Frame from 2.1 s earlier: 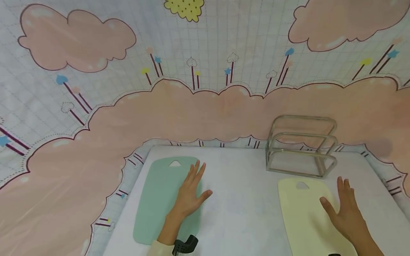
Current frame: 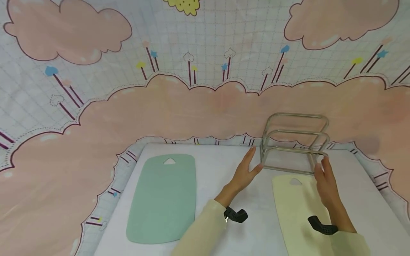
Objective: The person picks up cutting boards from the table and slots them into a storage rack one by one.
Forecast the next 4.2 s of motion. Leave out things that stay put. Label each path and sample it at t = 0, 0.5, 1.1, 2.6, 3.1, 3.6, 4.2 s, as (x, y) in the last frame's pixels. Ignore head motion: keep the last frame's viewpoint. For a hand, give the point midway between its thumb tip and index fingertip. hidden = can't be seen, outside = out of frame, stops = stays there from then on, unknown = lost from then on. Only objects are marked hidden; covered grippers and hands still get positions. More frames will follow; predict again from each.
metal wire storage rack: (294, 144) (294, 144) (294, 144) (285, 144) (278, 144) (272, 145) (266, 145)
right hand: (318, 160) (313, 157) (323, 158) (312, 158) (306, 157) (300, 158) (295, 158)

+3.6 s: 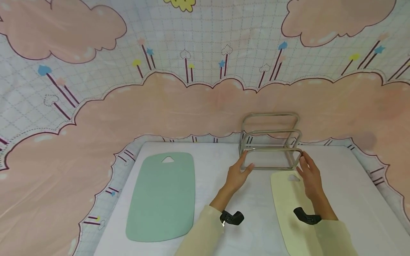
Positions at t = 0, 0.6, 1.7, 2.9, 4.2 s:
metal wire storage rack: (270, 142) (264, 142) (252, 145) (242, 149) (233, 155)
left hand: (246, 156) (240, 159) (228, 165) (218, 170) (210, 181)
right hand: (298, 155) (293, 156) (281, 157) (272, 161) (264, 165)

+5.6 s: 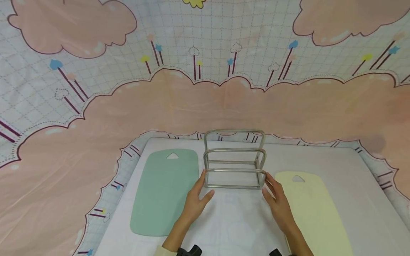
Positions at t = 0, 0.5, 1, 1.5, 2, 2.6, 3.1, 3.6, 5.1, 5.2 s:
left hand: (205, 180) (204, 180) (204, 180) (197, 185) (168, 188) (139, 188) (137, 184) (137, 182) (134, 179) (133, 179)
right hand: (260, 180) (259, 182) (259, 184) (256, 185) (243, 189) (205, 198) (200, 194) (190, 194) (194, 183) (195, 182)

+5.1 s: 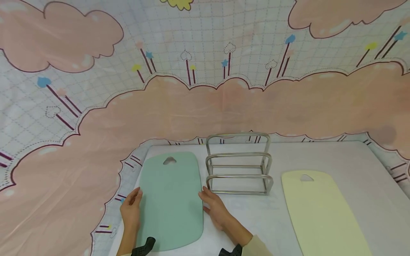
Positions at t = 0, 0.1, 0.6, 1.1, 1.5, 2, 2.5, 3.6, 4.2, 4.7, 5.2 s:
green cutting board: (171, 198) (170, 197) (168, 195) (162, 193) (160, 190) (158, 188) (158, 186) (154, 180) (146, 178) (146, 174) (152, 173)
left hand: (135, 189) (135, 189) (128, 188) (121, 187) (118, 185) (118, 181) (119, 178) (113, 176) (108, 180) (108, 178) (112, 176)
right hand: (197, 190) (197, 189) (196, 185) (192, 182) (190, 181) (188, 179) (187, 177) (184, 172) (178, 173) (179, 171) (184, 170)

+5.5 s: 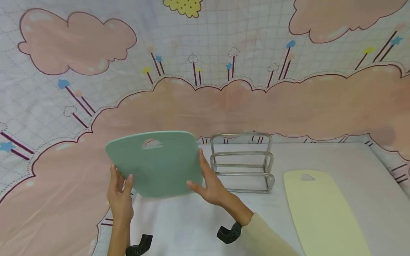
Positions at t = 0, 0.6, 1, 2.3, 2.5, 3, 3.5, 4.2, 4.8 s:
green cutting board: (158, 165) (166, 144) (170, 144) (189, 142) (192, 141) (196, 140) (201, 139) (211, 138) (219, 138)
left hand: (120, 167) (128, 149) (134, 148) (153, 145) (155, 145) (160, 143) (163, 142) (174, 141) (181, 140)

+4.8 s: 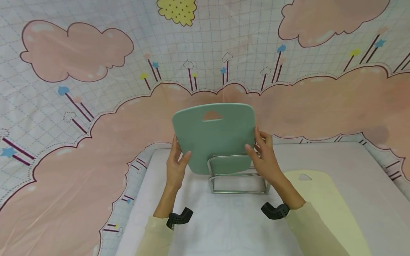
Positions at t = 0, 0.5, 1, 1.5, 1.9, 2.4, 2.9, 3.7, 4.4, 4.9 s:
green cutting board: (215, 139) (219, 139) (224, 139) (231, 140) (233, 140) (239, 140) (239, 139) stops
left hand: (179, 143) (182, 143) (187, 142) (194, 142) (195, 142) (201, 142) (201, 140) (203, 137) (197, 145) (225, 167)
right hand: (248, 136) (252, 135) (256, 137) (264, 138) (265, 138) (271, 139) (270, 137) (268, 135) (278, 145) (305, 169)

